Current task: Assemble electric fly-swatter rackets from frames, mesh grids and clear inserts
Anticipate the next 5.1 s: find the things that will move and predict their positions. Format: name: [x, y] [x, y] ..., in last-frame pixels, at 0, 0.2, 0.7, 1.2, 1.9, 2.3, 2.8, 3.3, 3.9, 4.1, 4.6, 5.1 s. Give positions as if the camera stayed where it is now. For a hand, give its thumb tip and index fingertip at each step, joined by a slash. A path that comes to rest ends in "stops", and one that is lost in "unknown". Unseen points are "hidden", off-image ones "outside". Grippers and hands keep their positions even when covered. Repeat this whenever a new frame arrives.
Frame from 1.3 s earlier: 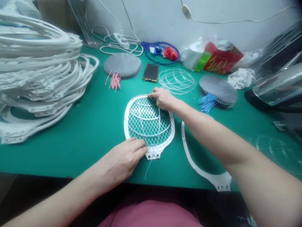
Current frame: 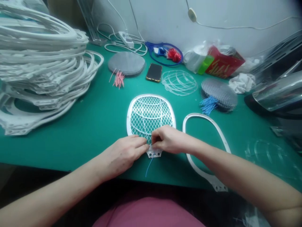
white plastic racket frame: [207, 148] [207, 148] [207, 148] [207, 148] [207, 148] [207, 148] [207, 148] [199, 145] [183, 126] [178, 125] [169, 125] [169, 125]
left hand: [141, 151]/[149, 151] [143, 152]/[149, 152] [139, 149]/[149, 146] [156, 138]/[155, 142] [157, 141]/[156, 141] [157, 140]/[155, 142] [156, 141]/[158, 137] [165, 129]/[165, 122] [206, 95]/[199, 96] [204, 94]/[200, 96] [212, 93]/[208, 95] [224, 86]/[217, 87]
right hand: [155, 147]/[154, 149] [156, 147]/[155, 148] [155, 145]/[158, 147] [162, 152]/[159, 147] [164, 155]/[158, 153] [165, 157]/[158, 157] [163, 159]/[155, 156] [223, 137]/[222, 131] [211, 110]/[210, 103] [209, 111]/[205, 110] [204, 107]/[199, 106] [237, 98]/[234, 99]

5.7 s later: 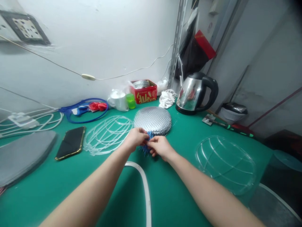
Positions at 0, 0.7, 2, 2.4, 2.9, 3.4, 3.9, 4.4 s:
coarse metal mesh with blue wire: [152, 120] [154, 119] [107, 207] [109, 224] [110, 223] [110, 217] [110, 217] [111, 205]
left hand: [149, 137]/[147, 135] [145, 120]/[143, 124] outside/[55, 212] outside outside outside outside [75, 216]/[73, 208]
right hand: [146, 142]/[149, 145] [162, 124]/[165, 122] [134, 207]/[143, 172] [132, 195]/[137, 185] [135, 193]/[137, 183] [134, 189]/[136, 180] [133, 190]/[136, 183] [130, 192]/[137, 182]

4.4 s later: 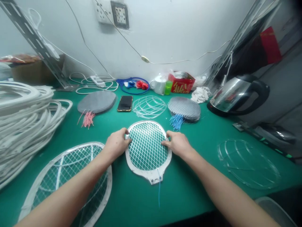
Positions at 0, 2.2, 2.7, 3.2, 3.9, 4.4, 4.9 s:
white plastic racket frame: [148, 148] [145, 156] stops
coarse metal mesh with blue wire: [148, 146] [145, 154] stops
clear ribbed plastic insert: [248, 164] [248, 164] [244, 160] [202, 159] [147, 158] [148, 159] [150, 160]
left hand: [130, 140]/[128, 136] [138, 176]/[145, 159] unknown
right hand: [162, 143]/[167, 140] [250, 133]/[250, 130] [272, 160]/[275, 162] unknown

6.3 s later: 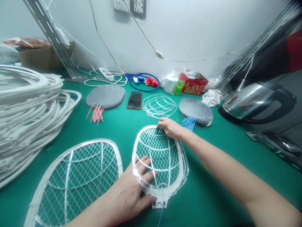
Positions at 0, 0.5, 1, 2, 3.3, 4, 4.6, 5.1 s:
left hand: [153, 198]/[158, 175] [155, 198]/[158, 175] [145, 213]/[148, 209] [147, 198]/[159, 201] [143, 199]/[156, 193] [173, 183]/[171, 186] [175, 186]/[171, 185] [174, 187]/[172, 179]
right hand: [161, 128]/[157, 130] [163, 128]/[157, 129] [166, 130]/[158, 129] [167, 132]/[159, 130] [174, 205]/[161, 198] [181, 204]/[178, 204] [187, 208]/[178, 208] [188, 211]/[176, 201]

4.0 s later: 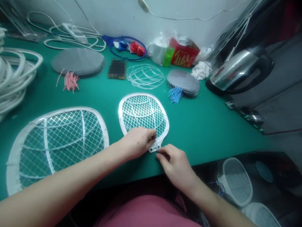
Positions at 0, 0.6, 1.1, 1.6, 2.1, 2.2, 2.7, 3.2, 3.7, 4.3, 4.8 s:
fine metal mesh with red wire: hidden hidden hidden hidden hidden hidden [63, 54] [57, 48] [59, 20] [141, 124] [141, 125]
left hand: [154, 140]/[153, 143] [156, 143]/[153, 142] [155, 143]/[154, 138] [153, 143]/[155, 138] [121, 118]/[125, 115] [120, 119]/[125, 114] [62, 80]/[65, 82] [40, 55]/[42, 61] [24, 46]/[37, 48] [126, 108]/[118, 107] [127, 113]/[118, 110]
right hand: [160, 154]/[157, 154] [164, 155]/[158, 157] [165, 157]/[156, 153] [161, 156]/[157, 159] [141, 106]/[131, 103] [138, 107]/[131, 104] [139, 103]/[130, 105] [90, 54]/[102, 56] [94, 35]/[105, 23] [162, 119]/[164, 118] [162, 122]/[165, 120]

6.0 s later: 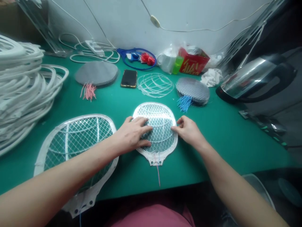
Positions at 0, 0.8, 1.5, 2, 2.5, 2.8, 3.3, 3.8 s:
left hand: [151, 144]/[153, 130] [155, 149]/[158, 135] [157, 158]/[157, 150] [156, 156]/[156, 151] [157, 158]/[158, 151] [156, 159]/[159, 152] [150, 166]/[152, 163] [138, 160]/[142, 148]
right hand: [173, 128]/[178, 125] [173, 126]/[178, 126] [159, 172]/[154, 171] [162, 174]/[155, 170] [166, 176]/[155, 168] [164, 178]/[155, 179] [153, 136]/[143, 132] [141, 129]/[134, 125]

